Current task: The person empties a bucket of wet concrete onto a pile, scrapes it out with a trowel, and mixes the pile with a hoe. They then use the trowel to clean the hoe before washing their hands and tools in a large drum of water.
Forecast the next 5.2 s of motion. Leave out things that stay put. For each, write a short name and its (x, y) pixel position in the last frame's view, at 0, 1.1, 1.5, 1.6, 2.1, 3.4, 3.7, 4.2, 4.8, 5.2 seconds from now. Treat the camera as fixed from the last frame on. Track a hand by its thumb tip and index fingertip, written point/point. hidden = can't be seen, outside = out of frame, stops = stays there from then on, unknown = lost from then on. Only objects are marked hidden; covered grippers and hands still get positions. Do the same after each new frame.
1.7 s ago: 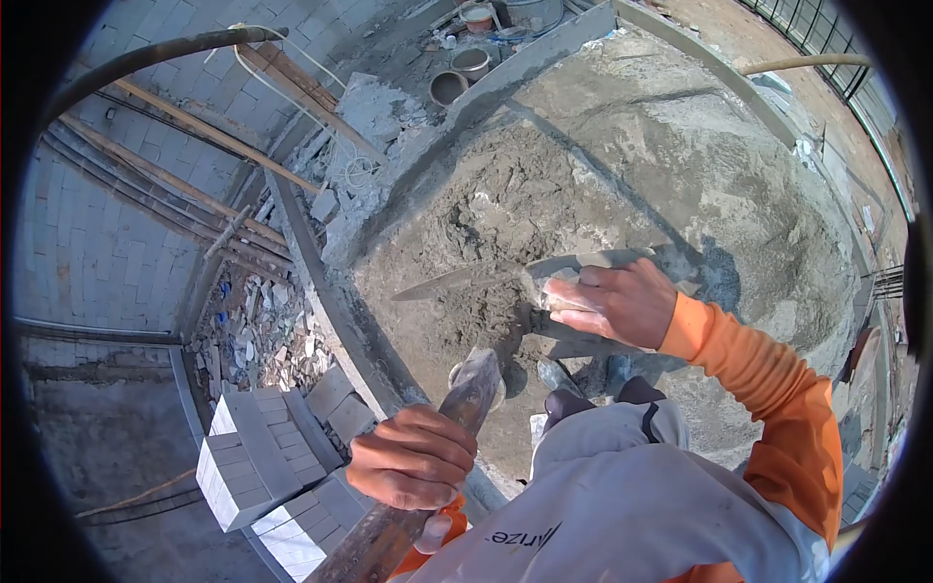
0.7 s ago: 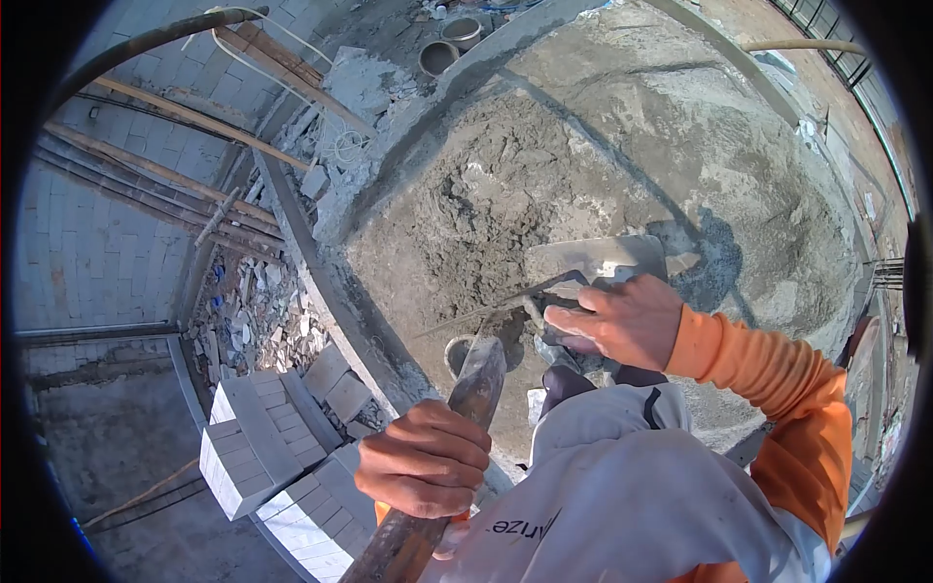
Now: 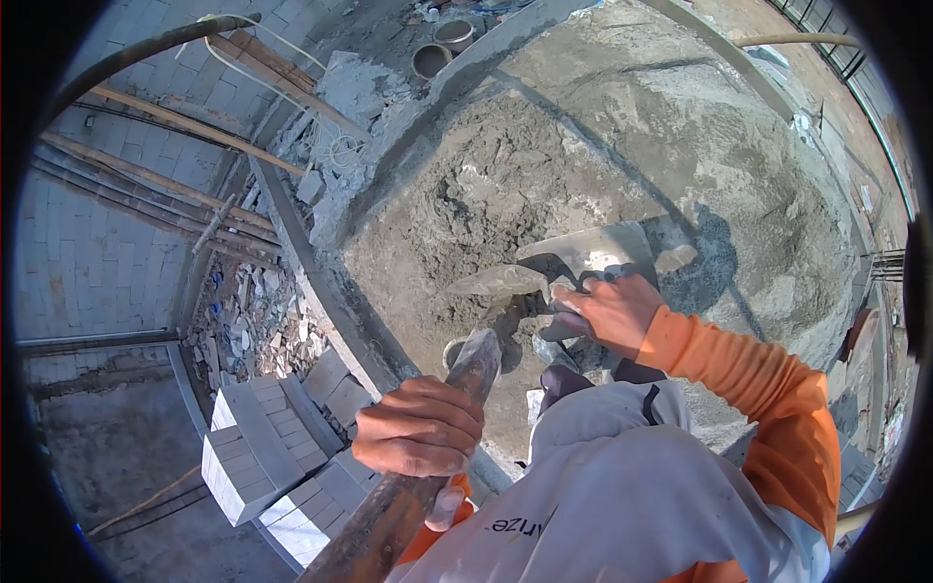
wooden-handled hoe: (466, 379) (333, 401) (312, 394) (309, 398) (381, 429) (397, 425) (394, 419) (296, 303) (294, 264) (266, 254)
pointed steel trowel: (510, 281) (514, 251) (510, 265) (501, 274) (476, 237) (471, 285) (469, 289) (551, 205) (496, 163) (374, 183)
left hand: (461, 499)/(460, 464) (343, 356)/(346, 354) (317, 349)/(328, 350) (307, 357)/(317, 358) (335, 432)/(328, 419) (344, 475)/(337, 464) (335, 457)/(333, 441) (339, 270)/(341, 289) (419, 343)/(416, 325) (437, 352)/(464, 311)
right hand: (576, 319)/(568, 288) (548, 307)/(558, 279) (542, 315)/(549, 294) (533, 309)/(539, 288) (517, 295)/(520, 284) (526, 319)/(531, 297) (525, 330)/(532, 308) (543, 323)/(567, 292) (459, 380)/(481, 316) (444, 397)/(463, 345)

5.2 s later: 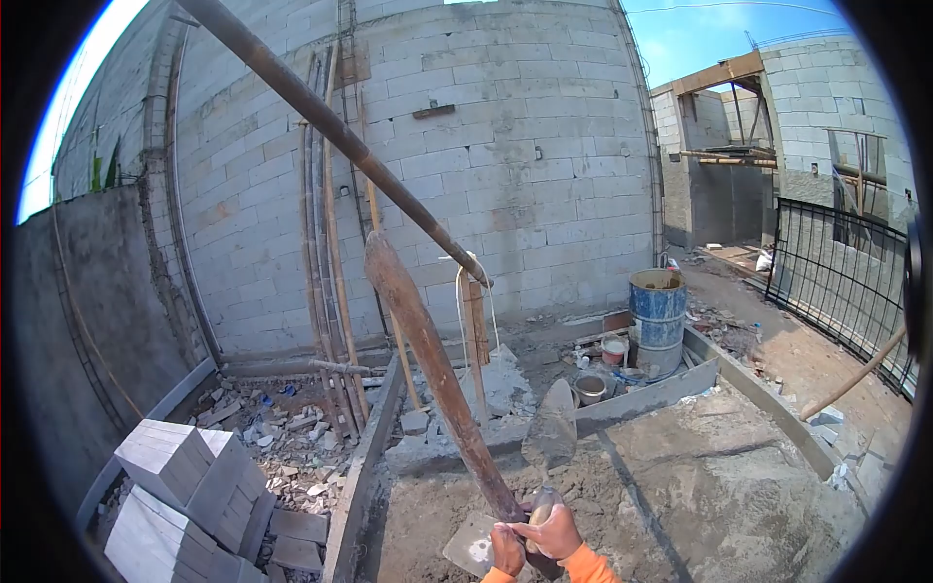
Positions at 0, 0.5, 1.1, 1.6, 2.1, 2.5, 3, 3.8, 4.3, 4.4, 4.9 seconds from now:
wooden-handled hoe: (464, 430) (381, 509) (420, 506) (426, 513) (429, 514) (434, 525) (436, 517) (419, 511) (415, 509) (411, 511) (421, 504)
pointed steel trowel: (551, 437) (614, 507) (574, 498) (550, 499) (575, 522) (564, 521) (606, 507) (518, 527) (533, 510) (516, 514) (534, 516)
left hand: (505, 525)/(522, 525) (407, 507)/(427, 518) (356, 515)/(388, 500) (371, 524)/(397, 515) (365, 513)/(390, 508) (366, 510)/(399, 509) (376, 509)/(407, 507) (445, 493)/(417, 496) (425, 495)/(410, 496) (416, 497)/(408, 496) (400, 492)/(403, 492)
right hand: (509, 530)/(531, 518) (571, 541)/(592, 524) (554, 568)/(565, 553) (555, 567)/(568, 548) (577, 554)/(581, 548) (571, 548)/(572, 545) (590, 558)/(599, 552) (505, 565)/(517, 561) (520, 557)/(533, 546) (516, 560)/(530, 548) (527, 561)/(535, 553)

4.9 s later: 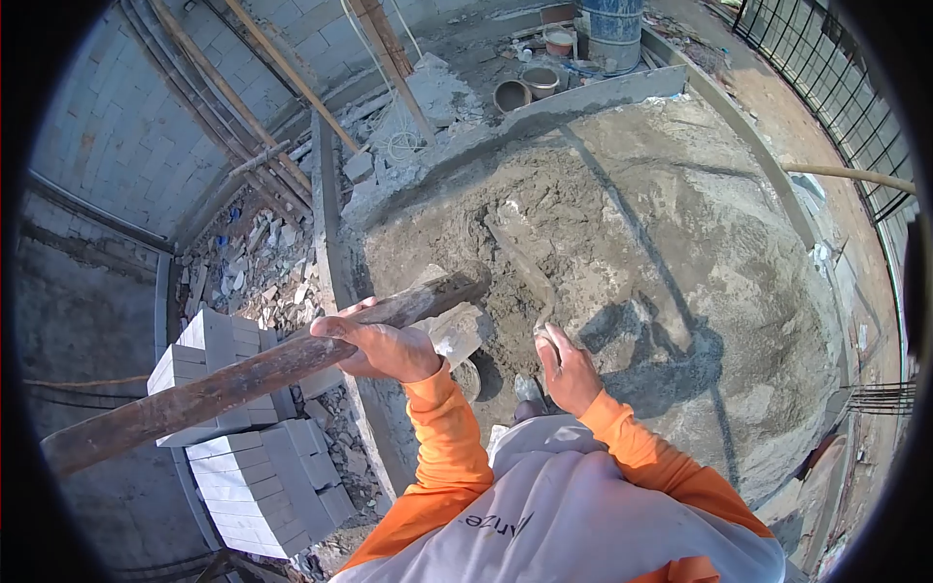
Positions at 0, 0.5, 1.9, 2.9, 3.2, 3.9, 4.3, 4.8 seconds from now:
wooden-handled hoe: (357, 329) (341, 361) (343, 374) (316, 461) (322, 515) (315, 490) (381, 332) (643, 91)
pointed steel trowel: (529, 273) (555, 280) (553, 310) (583, 342) (527, 379) (461, 374) (461, 374) hidden
left hand: (312, 337)/(328, 316) (276, 394)/(325, 345) (358, 390)/(376, 370) (326, 449)/(327, 452) (334, 501)/(333, 502) (335, 475)/(336, 478) (415, 321)/(410, 328) (645, 87)/(649, 102)
right hand: (538, 348)/(544, 327) (562, 360)/(572, 333) (546, 365)/(556, 340) (557, 359)/(561, 357) (500, 379)/(507, 384) (507, 365)/(510, 369) (697, 417)/(697, 417) (748, 374)/(747, 380)

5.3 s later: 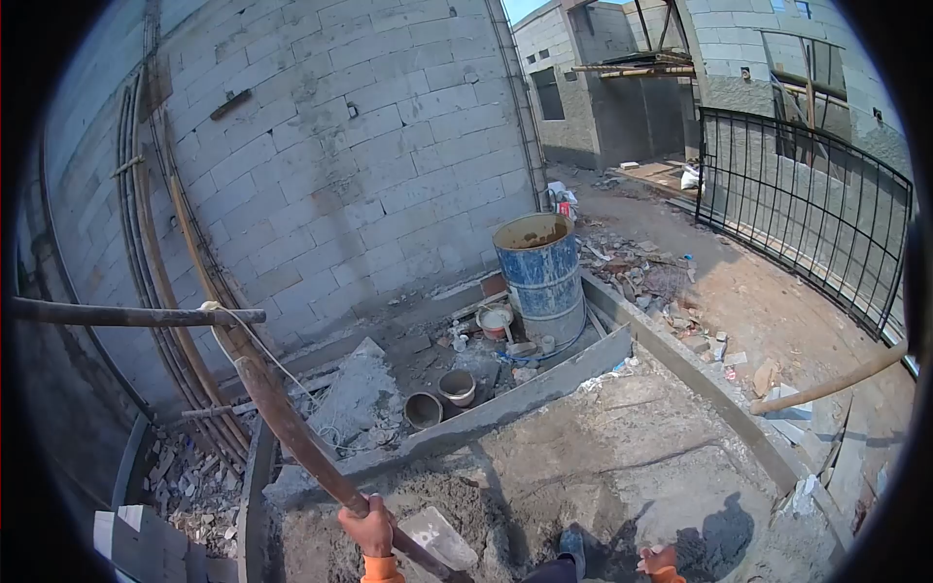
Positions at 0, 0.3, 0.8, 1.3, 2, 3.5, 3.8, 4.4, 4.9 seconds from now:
wooden-handled hoe: (347, 496) (463, 350) (575, 306) (586, 289) (552, 239) (558, 241) (556, 234) (552, 235) (555, 242)
left hand: (375, 492)/(372, 501) (483, 352)/(478, 364) (553, 226)/(543, 226) (523, 278)/(515, 280) (502, 275)/(502, 280) (533, 203)/(533, 211) (519, 231)/(508, 233) (516, 244)/(505, 243) (516, 243)/(506, 244)
right hand: (638, 547)/(643, 546) (570, 429)/(567, 446) (595, 335)/(598, 336) (620, 282)/(623, 285) (552, 224)/(553, 227) (547, 242)/(547, 241) (548, 236)/(549, 241) (549, 230)/(549, 237) (555, 238)/(555, 240)

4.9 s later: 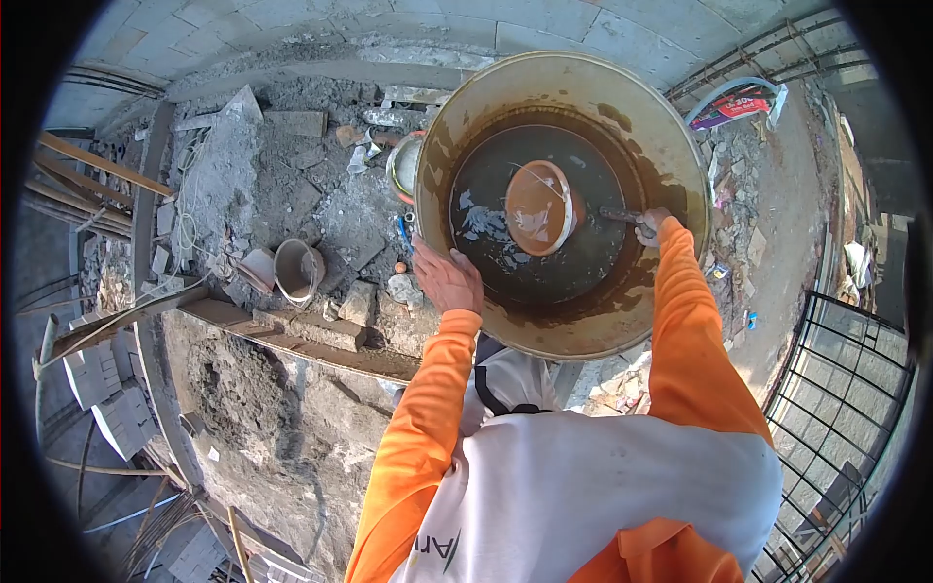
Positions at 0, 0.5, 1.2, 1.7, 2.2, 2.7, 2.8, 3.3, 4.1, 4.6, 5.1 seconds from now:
wooden-handled hoe: (630, 217) (610, 239) (595, 236) stops
left hand: (454, 252)/(412, 237) (455, 251)/(413, 235) (451, 244)/(414, 229) (483, 204)/(486, 209) (492, 184)/(472, 187) (489, 204)/(483, 178) (487, 204)/(482, 181) (483, 225)/(480, 207) (469, 162)/(488, 169) (514, 200)/(505, 169) (506, 173)/(502, 168)
right hand: (636, 217)/(634, 218) (609, 252)/(613, 235) (509, 250)/(501, 252) (494, 227)/(491, 228) (480, 241)/(477, 226) (531, 260)/(527, 265) (525, 247)/(524, 254) (477, 197)/(466, 202) (523, 229)/(511, 235) (494, 177)/(489, 176) (538, 260)/(531, 267)

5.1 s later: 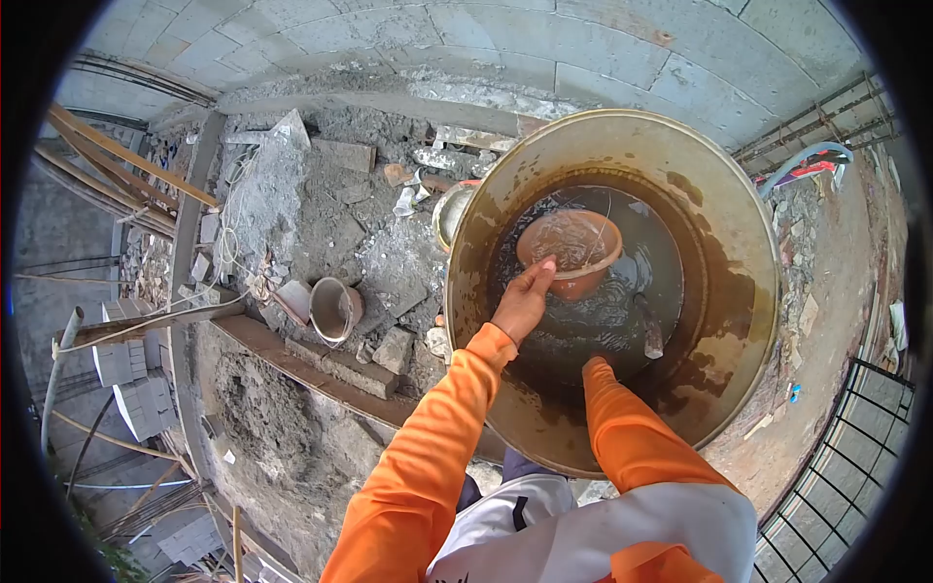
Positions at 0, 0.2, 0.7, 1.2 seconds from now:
left hand: (556, 272)/(553, 258) (521, 257)/(536, 260) (563, 273)/(561, 269) (537, 273)/(519, 260)
right hand: (585, 341)/(576, 347) (573, 332)/(568, 333) (556, 272)/(549, 269) (553, 341)/(552, 334)

